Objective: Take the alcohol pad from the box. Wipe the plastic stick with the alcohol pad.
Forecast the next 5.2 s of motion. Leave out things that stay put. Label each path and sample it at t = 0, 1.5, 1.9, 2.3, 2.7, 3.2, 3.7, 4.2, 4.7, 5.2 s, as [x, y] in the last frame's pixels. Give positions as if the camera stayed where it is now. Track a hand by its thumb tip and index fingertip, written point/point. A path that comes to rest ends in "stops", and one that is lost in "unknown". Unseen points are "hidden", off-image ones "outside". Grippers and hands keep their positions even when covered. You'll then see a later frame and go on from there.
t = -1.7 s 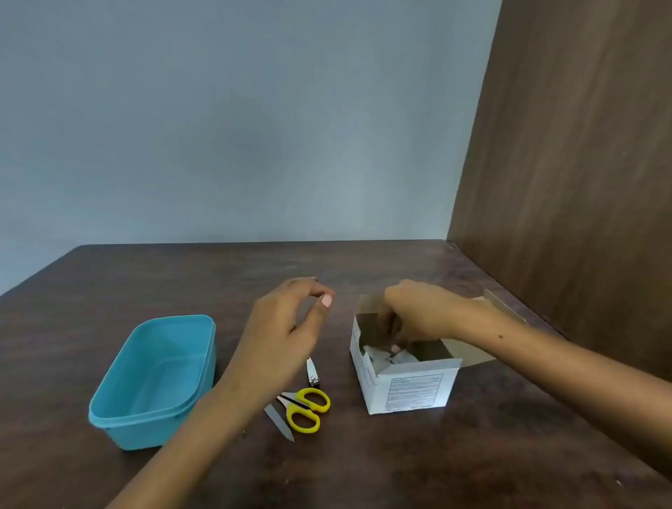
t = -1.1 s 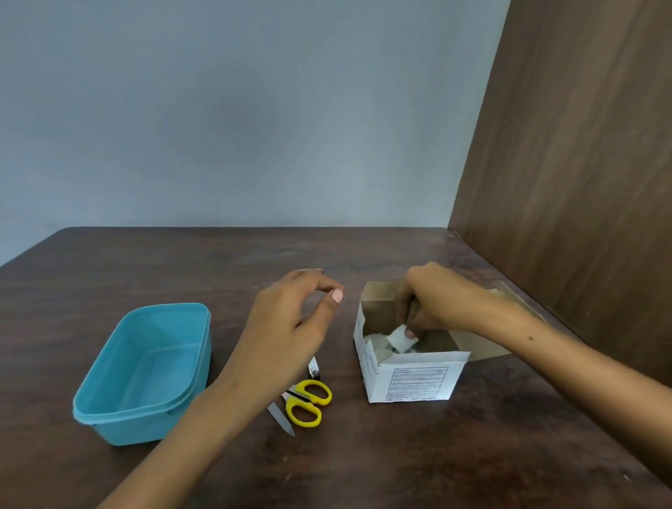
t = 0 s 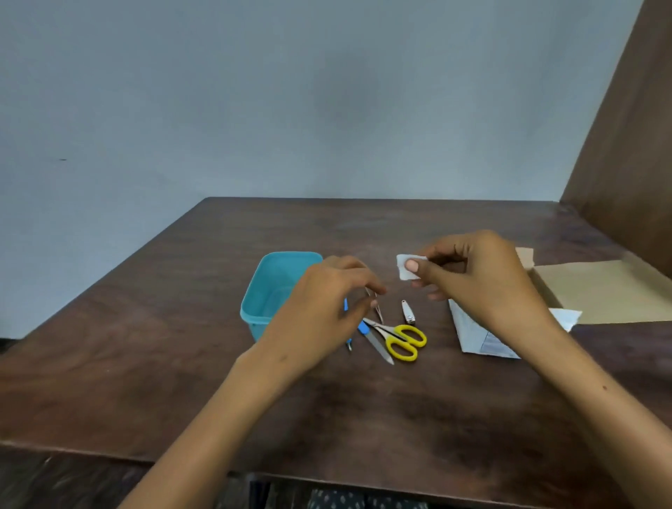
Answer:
white alcohol pad: [410, 267] [391, 273] [380, 289] [381, 301] [380, 300] [393, 295] [400, 292] [401, 292] [401, 293] [407, 289]
blue plastic stick: [346, 318] [392, 291] [400, 280] [402, 288] [405, 297] [386, 293] [383, 289] [394, 292] [391, 290] [388, 287]
left hand: [372, 298]/[386, 292] [377, 294]/[370, 286] [374, 289]/[364, 284] [379, 296]/[365, 297] [372, 295]/[352, 297] [354, 289]/[328, 298] [348, 283]/[317, 297] [361, 287]/[333, 299] [353, 286]/[324, 301] [344, 284]/[314, 302]
right hand: [407, 262]/[408, 270] [405, 276]/[395, 270] [399, 296]/[383, 282] [384, 308]/[384, 302] [388, 305]/[390, 298] [396, 301]/[399, 292] [396, 298]/[400, 291] [380, 299]/[382, 294] [404, 303]/[399, 288] [411, 294]/[411, 284]

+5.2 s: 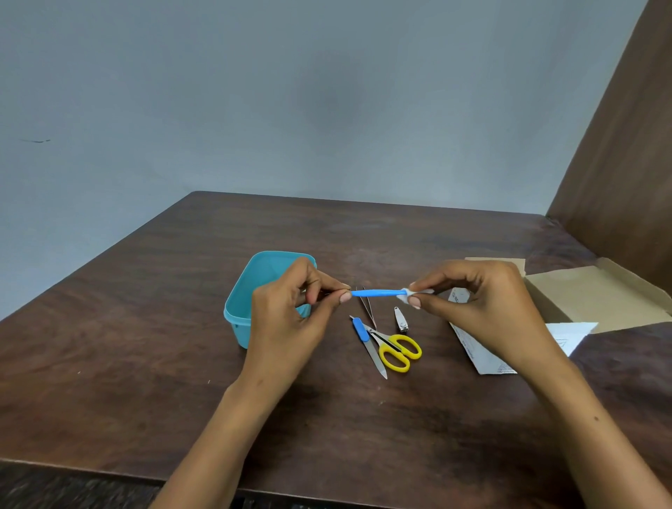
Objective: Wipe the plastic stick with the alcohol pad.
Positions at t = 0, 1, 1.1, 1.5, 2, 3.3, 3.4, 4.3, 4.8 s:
white alcohol pad: [406, 296] [423, 258] [415, 261] [415, 268] [395, 272] [397, 306] [397, 308] [411, 318] [414, 317]
blue plastic stick: [386, 293] [392, 262] [397, 267] [400, 270] [400, 272] [389, 294] [390, 298] [399, 304] [394, 288]
left hand: [341, 288]/[309, 305] [359, 287]/[334, 302] [367, 293]/[341, 309] [375, 299]/[347, 313] [390, 314]/[358, 321] [384, 282]/[384, 278] [385, 286]/[384, 279] [390, 289]/[397, 285] [403, 301]/[405, 298]
right hand: [409, 301]/[409, 291] [428, 256]/[429, 251] [418, 260]/[421, 254] [412, 264]/[418, 264] [400, 279]/[406, 269] [395, 308]/[391, 302] [396, 311]/[393, 306] [411, 318]/[399, 317] [412, 315]/[406, 311]

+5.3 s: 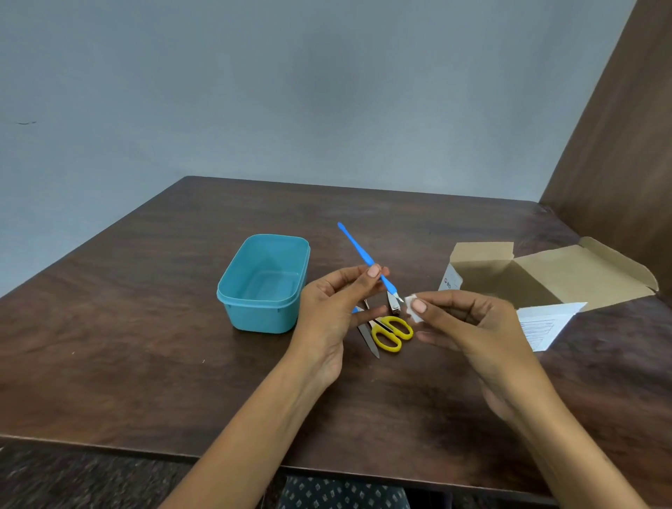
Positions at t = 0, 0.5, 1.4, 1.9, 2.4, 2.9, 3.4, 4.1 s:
white alcohol pad: [414, 307] [403, 309] [412, 302] [402, 304] [400, 317] [404, 320] [417, 274] [412, 271]
blue plastic stick: [369, 260] [375, 263] [366, 263] [373, 266] [374, 266] [364, 260] [401, 286] [404, 298]
left hand: [378, 270]/[384, 270] [385, 276]/[389, 273] [374, 271]/[382, 270] [381, 275]/[382, 271] [382, 276]/[384, 271] [374, 270]/[378, 269] [394, 298]/[403, 299] [398, 312]/[405, 310]
right hand: [415, 305]/[409, 297] [398, 300]/[396, 293] [413, 306]/[403, 295] [415, 306]/[398, 298] [400, 311]/[413, 302] [402, 315]/[418, 309] [421, 273]/[426, 265] [417, 274]/[422, 262]

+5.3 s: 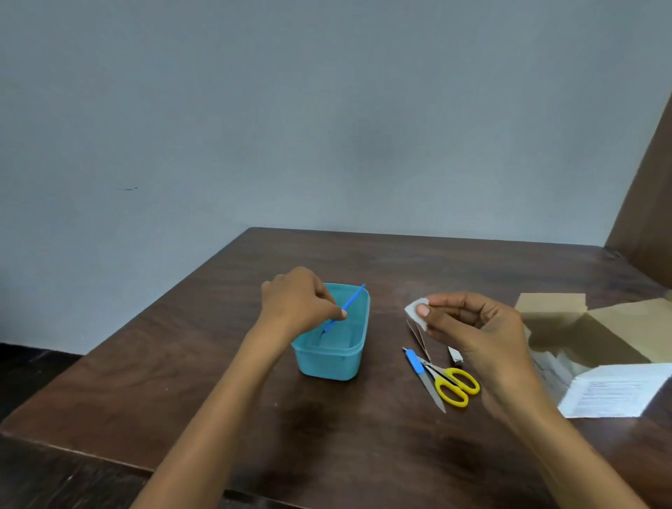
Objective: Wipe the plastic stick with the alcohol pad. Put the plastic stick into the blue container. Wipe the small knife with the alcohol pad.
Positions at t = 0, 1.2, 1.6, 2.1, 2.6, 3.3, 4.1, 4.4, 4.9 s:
white alcohol pad: [417, 313] [466, 349] [468, 352] [471, 350] [463, 345] [458, 343] [466, 335] stops
blue plastic stick: [343, 309] [334, 333] stops
small knife with blue handle: [425, 379] [433, 386] [436, 389] [447, 378] [459, 331] [472, 339] [484, 328] stops
left hand: [350, 309]/[337, 311] [406, 349]/[422, 348] [422, 366]/[431, 356] [428, 373]/[428, 368] [443, 349]/[441, 333] [453, 359]/[443, 347] [454, 358]/[423, 345] [453, 350]/[455, 348] [450, 347]/[457, 352]
right hand: [419, 312]/[425, 300] [470, 345]/[474, 331] [472, 348]/[472, 336] [476, 345]/[477, 335] [471, 346]/[473, 337] [459, 343]/[479, 330] [470, 342]/[490, 317] [464, 342]/[488, 321] [464, 338]/[491, 317]

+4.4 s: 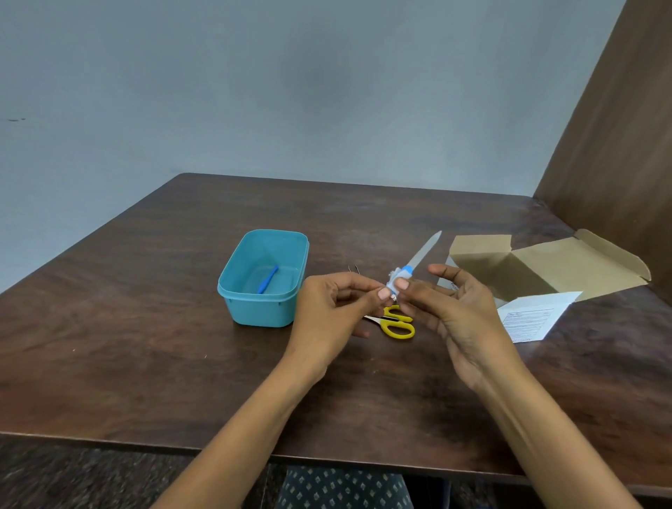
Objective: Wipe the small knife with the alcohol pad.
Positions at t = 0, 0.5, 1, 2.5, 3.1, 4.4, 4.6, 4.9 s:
small knife with blue handle: [414, 264] [411, 266] [406, 270] [404, 279] [399, 273] stops
right hand: [399, 281]/[424, 261] [399, 278]/[427, 258] [401, 275]/[431, 254] [409, 274]/[438, 253] [406, 270]/[446, 252] [398, 274]/[421, 261] [407, 270]/[436, 258] [408, 273]/[431, 257]

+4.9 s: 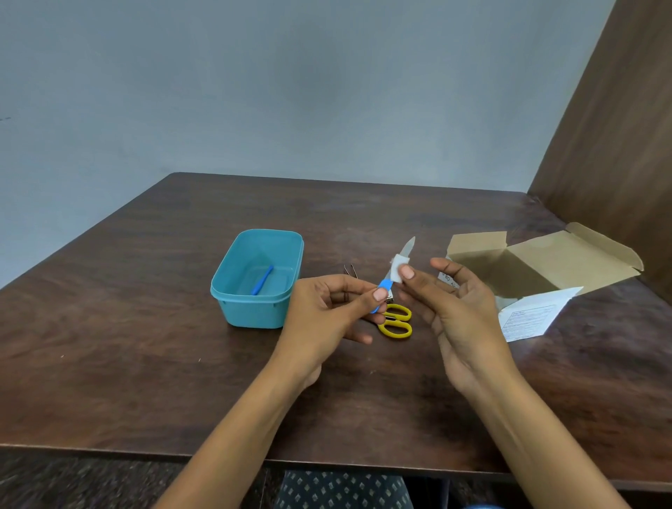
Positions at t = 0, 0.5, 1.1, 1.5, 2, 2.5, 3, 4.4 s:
white alcohol pad: [399, 268] [420, 249] [386, 279] [388, 279] [392, 276] [423, 257] [407, 263] [379, 251]
small knife with blue handle: [394, 271] [399, 277] [395, 281] [393, 282] [393, 282] [392, 273] [400, 272] [269, 236]
left hand: [384, 291]/[385, 291] [387, 298]/[389, 296] [385, 297]/[385, 297] [383, 299]/[381, 298] [384, 299]/[383, 299] [382, 289]/[386, 289] [386, 290]/[390, 290] [267, 240]/[257, 245]
right hand: [405, 272]/[427, 256] [428, 258]/[448, 246] [398, 285]/[395, 284] [403, 283]/[399, 284] [407, 279]/[404, 279] [428, 259]/[432, 253] [418, 273]/[410, 259] [385, 250]/[393, 243]

